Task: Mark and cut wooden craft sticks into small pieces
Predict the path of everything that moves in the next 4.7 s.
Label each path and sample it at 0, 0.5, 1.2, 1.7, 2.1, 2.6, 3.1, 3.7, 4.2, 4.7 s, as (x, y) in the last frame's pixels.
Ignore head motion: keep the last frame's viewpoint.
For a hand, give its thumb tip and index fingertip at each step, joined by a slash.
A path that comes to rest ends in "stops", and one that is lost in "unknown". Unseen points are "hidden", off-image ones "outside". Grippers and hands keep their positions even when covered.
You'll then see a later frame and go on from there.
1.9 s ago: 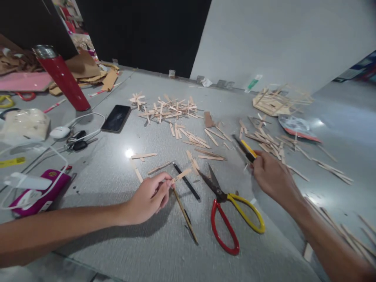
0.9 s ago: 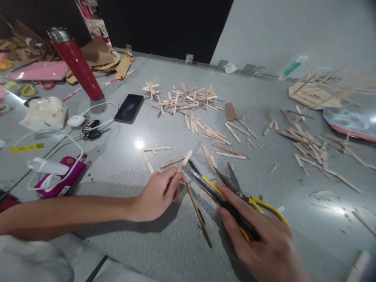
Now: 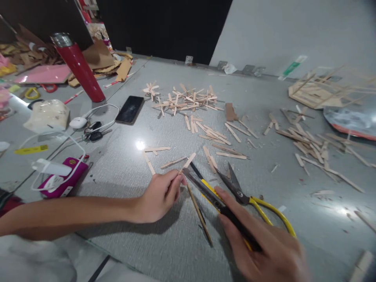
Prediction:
wooden craft stick: (187, 164) (187, 163) (182, 174) (179, 161) (182, 163) (182, 161) (185, 164) (188, 168) (192, 172) (192, 170)
large yellow utility knife: (226, 211) (233, 205) (224, 212) (210, 204) (215, 197) (221, 207) (224, 208) (225, 211) (223, 219) (214, 212)
left hand: (182, 177)/(183, 189) (183, 171)/(179, 176) (180, 173)/(176, 184) (182, 163)/(170, 174) (179, 174)/(188, 162) (179, 169)/(178, 168) (180, 176)/(175, 186) (182, 180)/(176, 195) stops
right hand: (224, 218)/(218, 188) (243, 225)/(233, 194) (225, 226)/(206, 201) (212, 212)/(203, 187) (216, 200)/(204, 184) (213, 199)/(204, 189) (216, 205)/(204, 185) (216, 209)/(203, 188) (207, 209)/(199, 187) (203, 207)/(196, 183)

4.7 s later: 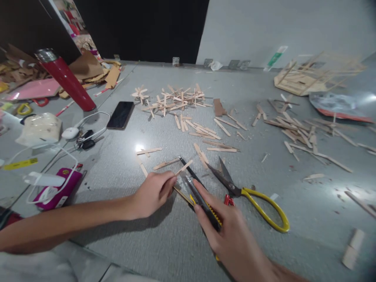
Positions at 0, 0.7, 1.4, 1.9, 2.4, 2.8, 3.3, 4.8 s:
wooden craft stick: (183, 168) (182, 169) (179, 168) (176, 162) (172, 158) (166, 156) (181, 166) (195, 182)
large yellow utility knife: (204, 207) (203, 206) (204, 205) (202, 202) (230, 187) (249, 176) stops
slim gold craft knife: (186, 200) (186, 200) (186, 200) (186, 200) (186, 200) (183, 200) (209, 231) (224, 259)
left hand: (176, 179)/(170, 193) (176, 178)/(170, 194) (175, 177)/(170, 191) (173, 173)/(171, 187) (170, 170)/(173, 180) (168, 168)/(169, 173) (176, 176)/(172, 191) (182, 192)/(182, 203)
right hand: (195, 204)/(188, 181) (196, 203)/(189, 181) (192, 197)/(183, 178) (198, 201)/(189, 177) (238, 167)/(238, 154) (194, 193)/(192, 198) (210, 203)/(196, 186) (199, 208)/(192, 220)

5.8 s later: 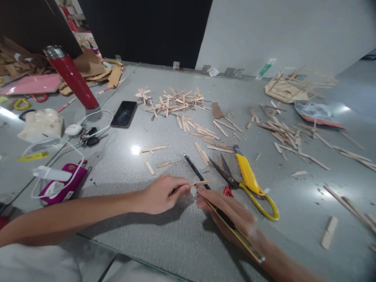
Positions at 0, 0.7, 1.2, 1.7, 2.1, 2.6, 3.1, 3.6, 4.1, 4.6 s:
wooden craft stick: (197, 184) (199, 184) (197, 184) (197, 183) (197, 182) (195, 172) (192, 165) (200, 179) (198, 178) (197, 178)
slim gold craft knife: (231, 226) (215, 223) (206, 223) (195, 222) (194, 225) (215, 216) (221, 201) (201, 198) (192, 192) (195, 195)
left hand: (190, 186)/(185, 200) (189, 188)/(182, 201) (189, 187)/(181, 201) (189, 186)/(182, 201) (188, 184)/(181, 199) (185, 177)/(181, 194) (184, 174)/(185, 186) (194, 187)/(184, 202) (194, 188)/(188, 207) (194, 186)/(184, 202)
right hand: (207, 204)/(197, 190) (206, 209)/(200, 195) (202, 209)/(190, 194) (196, 206)/(186, 188) (194, 207)/(184, 192) (210, 194)/(203, 182) (229, 185)/(220, 173) (214, 194)/(201, 191) (213, 194)/(197, 187) (208, 192)/(200, 194)

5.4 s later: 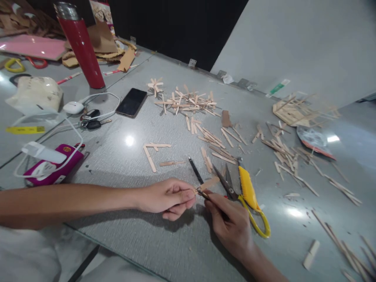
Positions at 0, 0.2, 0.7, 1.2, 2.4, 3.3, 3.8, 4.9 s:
wooden craft stick: (205, 186) (207, 190) (206, 188) (206, 192) (204, 190) (217, 200) (223, 177) (190, 191)
slim gold craft knife: (216, 206) (210, 203) (211, 201) (210, 202) (238, 193) (278, 247) (256, 213) (211, 195)
left hand: (201, 194)/(185, 207) (203, 197)/(186, 211) (202, 194)/(185, 208) (206, 199)/(185, 213) (202, 197)/(199, 205) (237, 218)/(224, 216) (230, 194)/(216, 195) (184, 190)/(190, 190)
right hand: (210, 200)/(199, 202) (210, 202)/(199, 205) (210, 198)/(201, 201) (213, 201)/(202, 205) (224, 192)/(224, 176) (239, 221)/(232, 237) (250, 220)/(230, 205) (216, 201)/(204, 192)

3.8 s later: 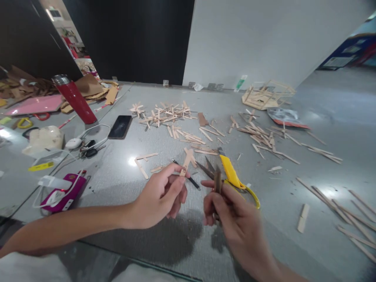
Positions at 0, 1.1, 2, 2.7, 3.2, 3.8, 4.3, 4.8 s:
wooden craft stick: (186, 165) (181, 188) stops
slim gold craft knife: (217, 186) (197, 187) (184, 193) stops
left hand: (188, 175)/(187, 182) (175, 189)/(182, 189) (177, 189)/(171, 196) (178, 189)/(171, 196) (178, 188)/(170, 195) stops
right hand: (212, 192)/(201, 187) (200, 191)/(192, 187) (203, 199)/(186, 191) (202, 202)/(185, 189) (202, 202)/(184, 188) (202, 199)/(185, 186) (203, 200)/(184, 184) (203, 202)/(185, 188)

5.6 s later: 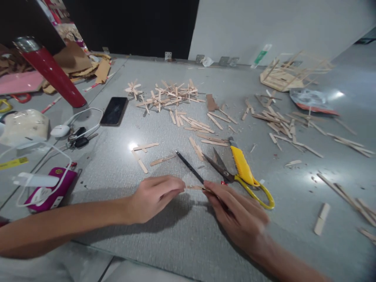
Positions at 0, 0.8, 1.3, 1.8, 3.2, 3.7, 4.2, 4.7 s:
wooden craft stick: (193, 187) (189, 186) (183, 185) stops
slim gold craft knife: (209, 192) (208, 190) (189, 192) (187, 188) stops
left hand: (180, 189)/(185, 195) (184, 189)/(184, 186) (182, 183)/(178, 194) (179, 182)/(174, 193) (184, 182)/(173, 194) (179, 180)/(172, 194) (184, 182)/(172, 194) (181, 181)/(173, 193)
right hand: (212, 191)/(202, 179) (212, 191)/(202, 184) (210, 196)/(189, 185) (208, 196)/(189, 185) (203, 198)/(190, 183) (202, 198)/(189, 184) (202, 195)/(188, 184) (203, 199)/(190, 185)

